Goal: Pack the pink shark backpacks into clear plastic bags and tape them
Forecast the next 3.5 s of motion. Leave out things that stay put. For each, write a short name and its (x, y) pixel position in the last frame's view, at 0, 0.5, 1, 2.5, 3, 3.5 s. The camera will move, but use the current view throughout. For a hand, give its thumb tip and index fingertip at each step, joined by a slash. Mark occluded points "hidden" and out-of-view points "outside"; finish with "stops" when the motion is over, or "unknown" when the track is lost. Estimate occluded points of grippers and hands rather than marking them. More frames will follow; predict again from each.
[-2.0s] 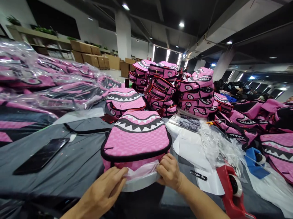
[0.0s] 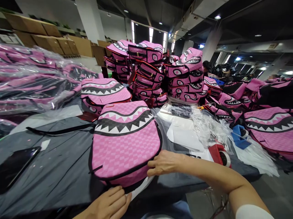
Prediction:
pink shark backpack: (126, 143) (126, 145) (126, 145) hidden hidden (127, 135)
white translucent wrapping strip: (141, 187) (149, 183) (151, 176) hidden hidden (154, 168)
piece of clear tape: hidden hidden hidden hidden (235, 180) (174, 183)
left hand: (122, 204)/(135, 200) (129, 200)/(139, 187) (145, 187)/(141, 199) unknown
right hand: (152, 172)/(152, 174) (163, 175)/(164, 175) (160, 157)/(159, 164) (228, 172)/(225, 171) (239, 179)/(238, 185) (178, 181)/(176, 186)

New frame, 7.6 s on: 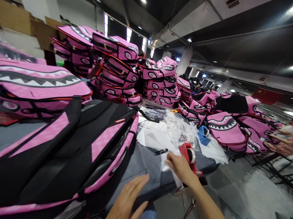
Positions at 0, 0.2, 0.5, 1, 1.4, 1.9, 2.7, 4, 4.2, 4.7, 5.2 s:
pink shark backpack: (69, 155) (69, 155) (69, 155) (69, 155) (69, 155) (61, 160) (63, 157) (36, 168) (41, 165) (45, 164) (35, 164)
small translucent plastic sheet: (176, 173) (160, 191) (143, 194) (122, 216) (144, 196) (109, 197) (110, 192) (123, 205) (121, 208) (112, 210) (122, 205)
left hand: (144, 198)/(148, 178) (154, 192)/(154, 189) (138, 191)/(138, 193) outside (111, 187)/(113, 194) (107, 205)/(116, 209) (89, 205)/(89, 200) (84, 202)/(87, 200) (86, 199)/(87, 198) (79, 200)/(84, 205) (81, 195)/(76, 216)
right hand: (165, 160)/(166, 162) (153, 184)/(155, 176) (147, 191)/(148, 189) (127, 186)/(128, 192) (138, 182)/(138, 183) (94, 184)/(107, 192) (92, 196)/(92, 196) (88, 209)/(77, 208) (83, 207)/(81, 202) (83, 208)/(81, 209) (78, 206)/(85, 210)

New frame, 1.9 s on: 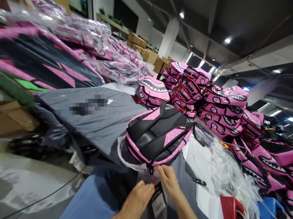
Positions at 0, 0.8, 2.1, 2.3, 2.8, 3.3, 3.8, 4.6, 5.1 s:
small translucent plastic sheet: (158, 182) (157, 179) (166, 201) (164, 203) (158, 196) (167, 201) (152, 192) hidden hidden
left hand: (153, 188)/(153, 199) (146, 176)/(145, 172) (148, 171)/(146, 171) (149, 170)/(147, 170) (149, 167)/(146, 173) (151, 165)/(144, 177) (150, 171)/(150, 168) unknown
right hand: (156, 164)/(157, 177) (150, 171)/(149, 171) (150, 179)/(146, 172) (149, 175)/(149, 170) (146, 175)/(145, 175) (148, 171)/(146, 177) (153, 169)/(149, 174) outside outside

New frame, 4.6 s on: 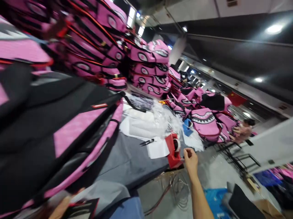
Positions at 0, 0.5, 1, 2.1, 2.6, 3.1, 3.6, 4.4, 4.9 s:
pink shark backpack: hidden hidden hidden (24, 145) (26, 146) (34, 144) (74, 142) (62, 133) (43, 139)
small translucent plastic sheet: hidden hidden hidden (95, 204) (93, 208) (86, 213) hidden hidden hidden
piece of clear tape: hidden (184, 158) (113, 196) (67, 192) (68, 193) hidden hidden hidden hidden
right hand: (182, 150)/(181, 152) (186, 156)/(185, 161) (114, 191)/(119, 196) (76, 189)/(71, 195) (70, 193)/(75, 192) (63, 206)/(80, 204) (129, 142)/(131, 146) outside outside

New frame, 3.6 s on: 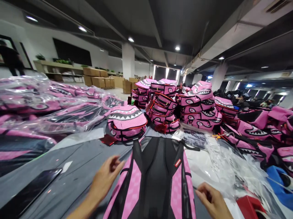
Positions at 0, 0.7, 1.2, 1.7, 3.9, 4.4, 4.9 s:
pink shark backpack: (155, 182) (149, 171) (142, 174) (152, 170) (149, 169) (146, 187) (146, 201)
right hand: (190, 194)/(192, 200) (122, 151)/(123, 154) (120, 154)/(117, 143) (143, 186)/(144, 184) (159, 149)/(160, 140) (157, 156)/(159, 146) (157, 161)/(159, 155)

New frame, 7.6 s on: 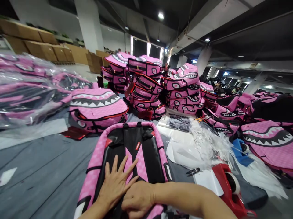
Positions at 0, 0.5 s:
right hand: outside/(126, 216) (139, 154)/(140, 142)

